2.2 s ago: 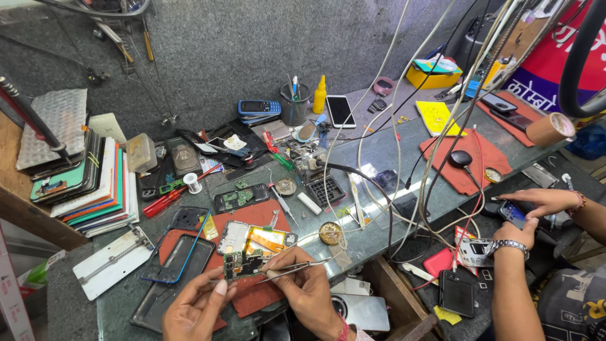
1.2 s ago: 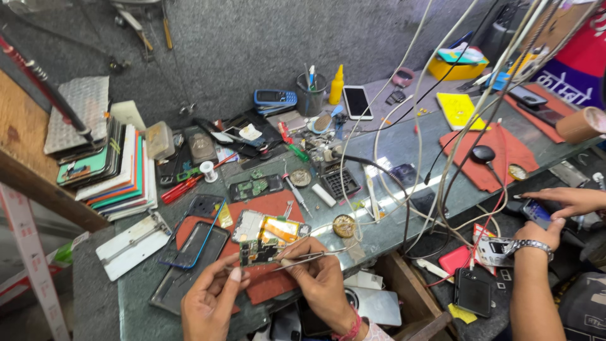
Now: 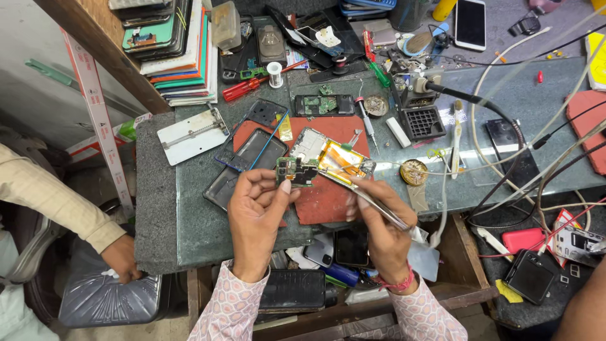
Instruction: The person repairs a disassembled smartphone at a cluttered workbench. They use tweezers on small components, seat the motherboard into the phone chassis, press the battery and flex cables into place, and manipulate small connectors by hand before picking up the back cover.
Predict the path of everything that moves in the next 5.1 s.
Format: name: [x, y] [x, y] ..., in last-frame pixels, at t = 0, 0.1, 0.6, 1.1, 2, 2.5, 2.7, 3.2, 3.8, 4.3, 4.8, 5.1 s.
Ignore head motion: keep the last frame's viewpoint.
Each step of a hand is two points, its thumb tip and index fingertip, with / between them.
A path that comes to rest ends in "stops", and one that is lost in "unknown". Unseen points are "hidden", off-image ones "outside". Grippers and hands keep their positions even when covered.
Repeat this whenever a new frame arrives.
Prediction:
green phone motherboard: [296, 171] [297, 173] [321, 188] [319, 195] [308, 191] stops
metal tweezers: [367, 198] [371, 200] [375, 214] [370, 224] [384, 233] [364, 235] [365, 232] [367, 206] [339, 199] [335, 200] [311, 194] [339, 194]
thin white cable: [443, 194] [442, 197] [432, 204] [427, 205] [431, 218] [416, 215] [421, 216] [427, 192] [422, 213] [422, 208] [442, 217] [402, 223]
left hand: [287, 186]/[276, 175] [288, 186]/[278, 176] [304, 198]/[295, 186] [304, 197]/[298, 186] [335, 214]/[335, 195] [349, 231]/[348, 213] [341, 221]/[337, 202] [330, 220]/[324, 209] [306, 219]/[306, 207] [307, 222]/[310, 208] [303, 210]/[297, 203] [323, 213]/[314, 204]
right hand: [362, 198]/[353, 182] [365, 199]/[353, 186] [344, 197]/[348, 182] [343, 201]/[342, 193] [346, 206]/[344, 185] [335, 226]/[330, 184] [342, 227]/[333, 182] [352, 209]/[350, 203] [363, 201]/[363, 199] [360, 198]/[361, 203] [378, 221]/[376, 221] [379, 275]/[383, 256]

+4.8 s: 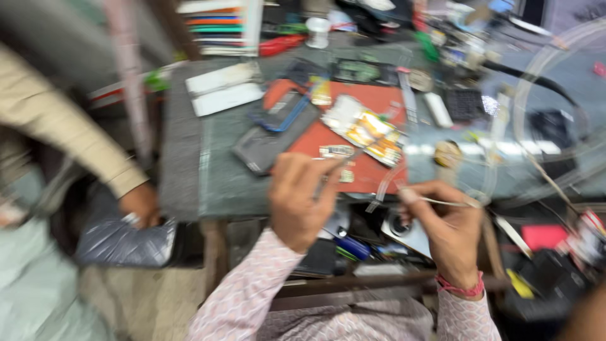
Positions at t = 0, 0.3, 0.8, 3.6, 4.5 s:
green phone motherboard: [338, 159] [338, 159] [338, 159] [342, 148] [358, 157]
metal tweezers: [350, 156] [379, 160] [452, 255] hidden hidden
thin white cable: [478, 199] [431, 201] [484, 187] [461, 136] [478, 184]
left hand: [339, 172]/[336, 163] [360, 178]/[354, 167] [416, 253]/[417, 239] [321, 141]/[324, 124] [361, 179]/[348, 127]
right hand: [409, 196]/[406, 195] [400, 249]/[405, 233] [454, 260]/[442, 250] [434, 46]/[420, 30] [417, 243]/[412, 217]

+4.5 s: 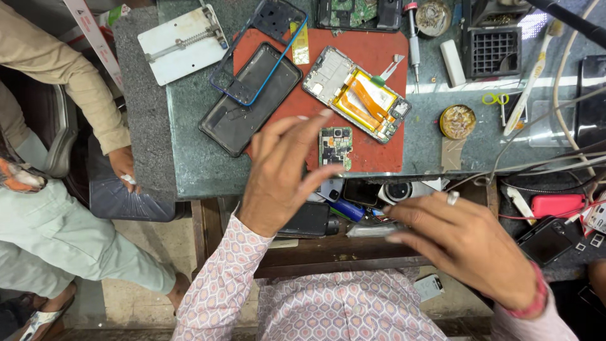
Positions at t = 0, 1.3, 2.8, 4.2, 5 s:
green phone motherboard: [335, 149] [349, 146] [337, 150] [349, 158] [346, 152]
left hand: [340, 172]/[323, 113] [353, 122]/[347, 116] [337, 169]/[336, 115] [329, 177]/[287, 112] [334, 161]/[329, 149]
right hand: [398, 242]/[397, 214] [369, 127]/[369, 119] [366, 168]/[376, 135] [359, 189]/[369, 133] [351, 163]/[355, 141]

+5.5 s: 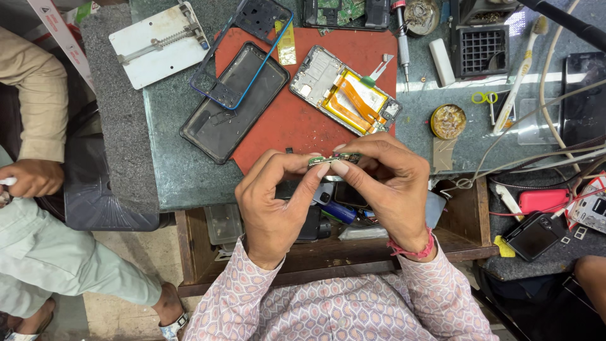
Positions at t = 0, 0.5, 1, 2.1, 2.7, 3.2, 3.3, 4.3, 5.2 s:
green phone motherboard: [332, 159] [336, 163] [337, 170] [343, 164] [348, 161] [347, 151] [347, 150] [352, 147] [347, 153]
left hand: [322, 166]/[314, 161] [324, 172]/[317, 163] [325, 174]/[319, 164] [330, 189]/[308, 158] [311, 196]/[289, 152] [198, 173]/[68, 236] [205, 174]/[87, 236] [338, 178]/[327, 130] [337, 174]/[331, 125]
right hand: [340, 168]/[343, 151] [354, 170]/[352, 135] [380, 164]/[368, 151] [337, 189]/[340, 141] [344, 191]/[354, 142] [338, 179]/[354, 135] [338, 179]/[354, 135] [354, 174]/[373, 121] [376, 164]/[385, 120]

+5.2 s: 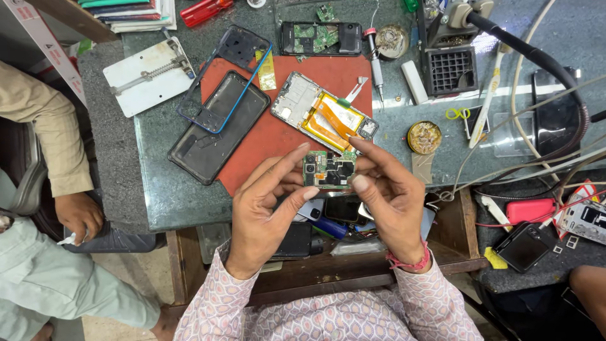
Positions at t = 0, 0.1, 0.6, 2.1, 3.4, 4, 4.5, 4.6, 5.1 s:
green phone motherboard: [329, 170] [329, 172] [330, 174] [268, 153] [268, 153] [270, 160] [265, 163] stops
phone chassis with yellow battery: [324, 114] [324, 114] [324, 114] [329, 137] [312, 193] [256, 215] [262, 208] [252, 212] [235, 204]
left hand: [313, 192]/[306, 146] [312, 191]/[306, 146] [323, 191]/[312, 146] [280, 173]/[238, 133] [282, 215]/[299, 203] [243, 230]/[248, 203] [261, 240]/[250, 200] [255, 241]/[238, 199] [250, 239]/[220, 194]
right hand: [351, 181]/[358, 139] [356, 177]/[358, 146] [356, 179]/[354, 157] [340, 185]/[391, 123] [360, 186]/[357, 173] [284, 177]/[286, 153] [304, 180]/[303, 157] [296, 177]/[295, 153] [284, 180]/[290, 156]

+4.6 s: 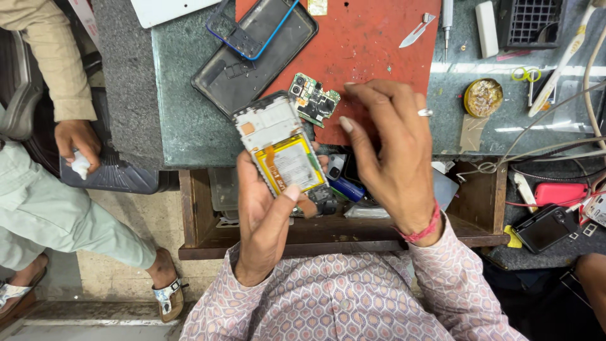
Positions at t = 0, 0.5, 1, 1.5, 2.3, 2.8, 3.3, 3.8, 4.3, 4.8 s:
green phone motherboard: [313, 99] [311, 100] [351, 120] [354, 141] [351, 144] [350, 144] [344, 120] [340, 122] [343, 122] [352, 120]
phone chassis with yellow battery: [284, 156] [265, 146] [278, 138] [291, 126] [294, 131] [294, 132] [328, 149] [333, 153] [335, 155] [343, 158]
left hand: [295, 186]/[276, 138] [287, 184]/[255, 130] [306, 182]/[265, 122] [324, 182]/[275, 111] [324, 176]/[284, 116] [325, 175]/[283, 114] [307, 159]/[321, 122] [312, 160]/[328, 125] [336, 169]/[330, 130] [344, 171]/[339, 131]
right hand: [346, 120]/[353, 89] [329, 122]/[344, 93] [376, 117]/[379, 86] [381, 143]/[382, 117] [378, 144]/[383, 119] [377, 145]/[382, 120] [374, 132]/[379, 102] [370, 134]/[373, 107] [374, 134]/[378, 105] [385, 130]/[389, 103]

